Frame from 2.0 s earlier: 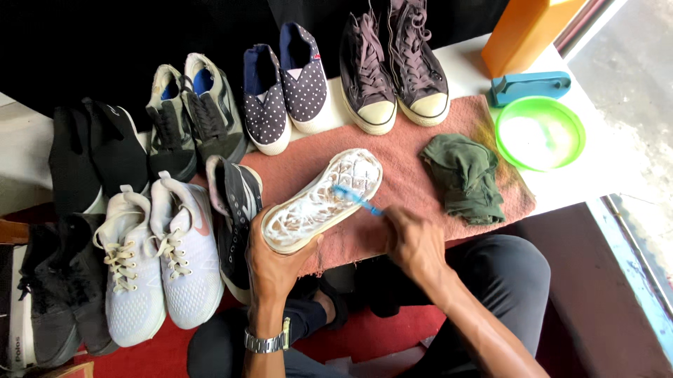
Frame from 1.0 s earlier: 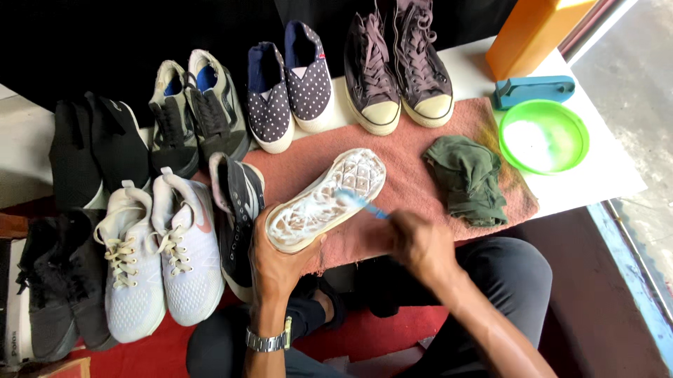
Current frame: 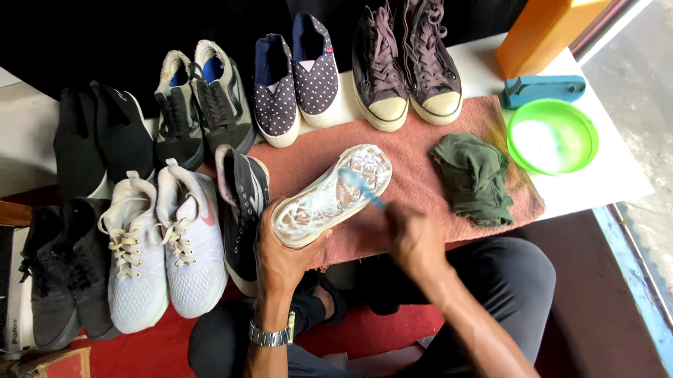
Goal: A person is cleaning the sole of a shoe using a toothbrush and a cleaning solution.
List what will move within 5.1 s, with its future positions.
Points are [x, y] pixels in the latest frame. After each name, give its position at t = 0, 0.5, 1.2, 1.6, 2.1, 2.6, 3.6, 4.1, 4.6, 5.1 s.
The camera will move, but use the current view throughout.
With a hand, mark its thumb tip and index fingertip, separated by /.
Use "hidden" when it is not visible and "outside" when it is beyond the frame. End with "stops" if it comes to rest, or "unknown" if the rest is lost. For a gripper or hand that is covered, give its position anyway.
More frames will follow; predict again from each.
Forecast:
blue toothbrush: [370, 194] [324, 231] [340, 208] [314, 229] [339, 211] [348, 211] [369, 205] [390, 181] [387, 195] [378, 195]
right hand: [393, 223]/[388, 225] [353, 263]/[350, 255] [362, 237]/[362, 233] [343, 257]/[339, 249] [367, 243]/[363, 236] [370, 242]/[369, 233] [393, 238]/[389, 232] [411, 209]/[410, 209] [412, 227]/[405, 223] [397, 221]/[397, 221]

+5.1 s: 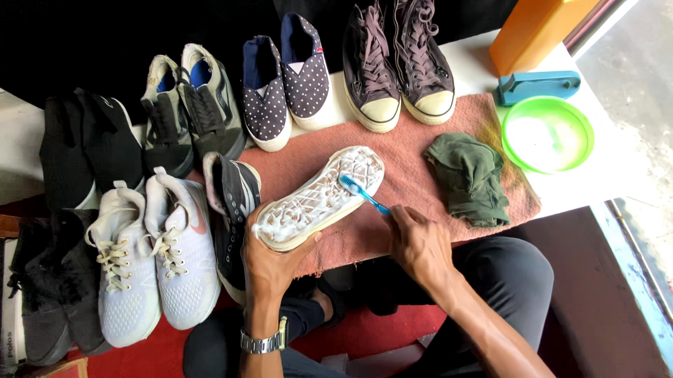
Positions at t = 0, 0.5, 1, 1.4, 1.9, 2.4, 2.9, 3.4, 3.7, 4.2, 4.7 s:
blue toothbrush: [370, 198] [387, 175] [394, 188] [403, 188] [393, 174] [365, 189] [355, 186] [368, 177] [370, 187] [323, 235] [344, 208]
right hand: [390, 224]/[391, 224] [402, 201]/[401, 205] [410, 211]/[412, 213] [415, 210]/[421, 213] [405, 198]/[411, 197] [386, 213]/[389, 213] [376, 211]/[379, 212] [385, 207]/[390, 200] [383, 215]/[392, 211] [349, 254]/[350, 253] [366, 242]/[362, 233]

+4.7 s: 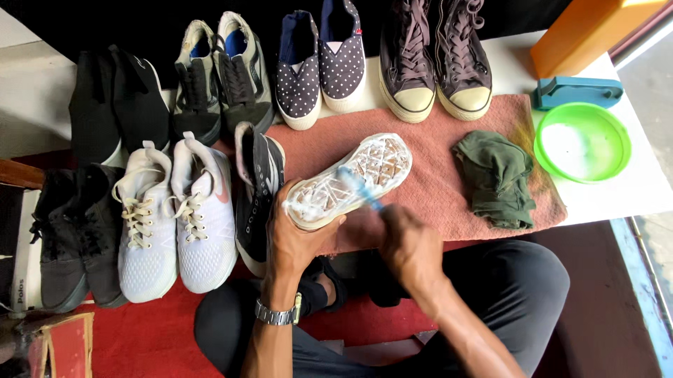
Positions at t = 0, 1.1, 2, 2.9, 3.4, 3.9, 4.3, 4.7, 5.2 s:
blue toothbrush: [368, 195] [343, 215] [376, 202] [416, 174] [394, 179] [414, 157] [403, 167] [391, 185] [408, 172]
right hand: [387, 231]/[383, 222] [372, 250]/[367, 240] [397, 229]/[394, 230] [427, 199]/[432, 201] [418, 211]/[412, 199] [430, 181]/[430, 181] [419, 196]/[418, 194] [419, 212]/[410, 210] [422, 199]/[425, 195]

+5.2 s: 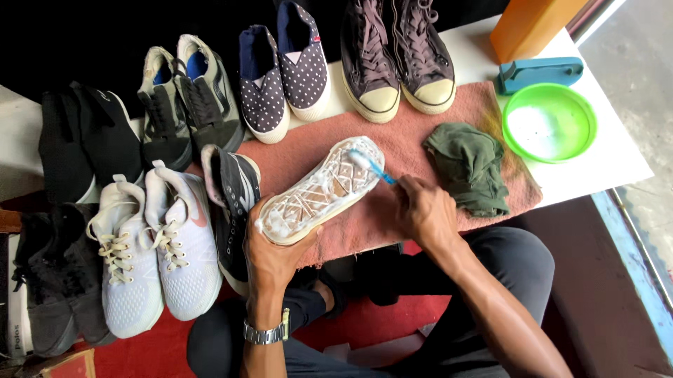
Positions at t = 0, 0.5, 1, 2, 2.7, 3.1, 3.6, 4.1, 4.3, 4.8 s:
blue toothbrush: [380, 171] [344, 207] [381, 175] [394, 173] [377, 175] [370, 183] [394, 173] [360, 204] [379, 184] [332, 219]
right hand: [396, 197]/[399, 193] [371, 234]/[372, 231] [405, 202]/[401, 189] [411, 187]/[416, 184] [401, 207]/[396, 195] [396, 213]/[392, 206] [411, 203]/[411, 198] [384, 229]/[378, 228] [398, 222]/[395, 217] [359, 242]/[361, 240]

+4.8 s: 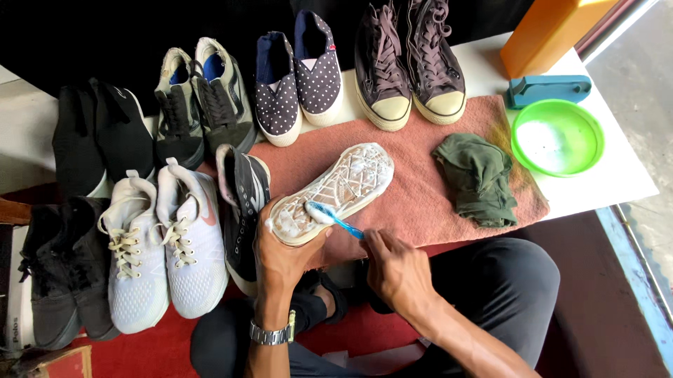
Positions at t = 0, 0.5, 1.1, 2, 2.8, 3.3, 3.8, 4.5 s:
blue toothbrush: [342, 223] [390, 175] [381, 194] [368, 206] [397, 175] [379, 179] [397, 177] [371, 203]
right hand: [368, 246]/[370, 245] [406, 212]/[407, 195] [404, 223]/[395, 212] [389, 227]/[390, 230] [409, 195]/[407, 186] [400, 202]/[401, 205] [413, 195]/[407, 186] [398, 225]/[385, 215]

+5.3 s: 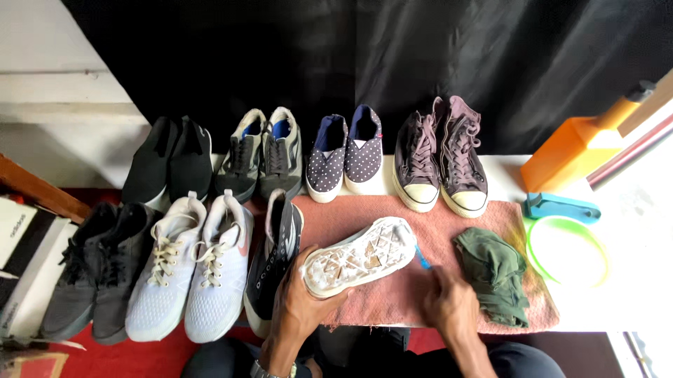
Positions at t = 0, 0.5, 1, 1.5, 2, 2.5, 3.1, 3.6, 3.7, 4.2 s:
blue toothbrush: [422, 257] [410, 266] [393, 272] [421, 257] [410, 270] [390, 275] [394, 272] [415, 263] [390, 273] [417, 258]
right hand: [438, 290]/[430, 272] [407, 288]/[416, 279] [411, 295]/[406, 292] [435, 278]/[433, 272] [413, 289]/[419, 279] [414, 298]/[404, 288] [412, 300]/[406, 289] [434, 293]/[424, 273] [413, 296]/[408, 286] [430, 280]/[427, 274]

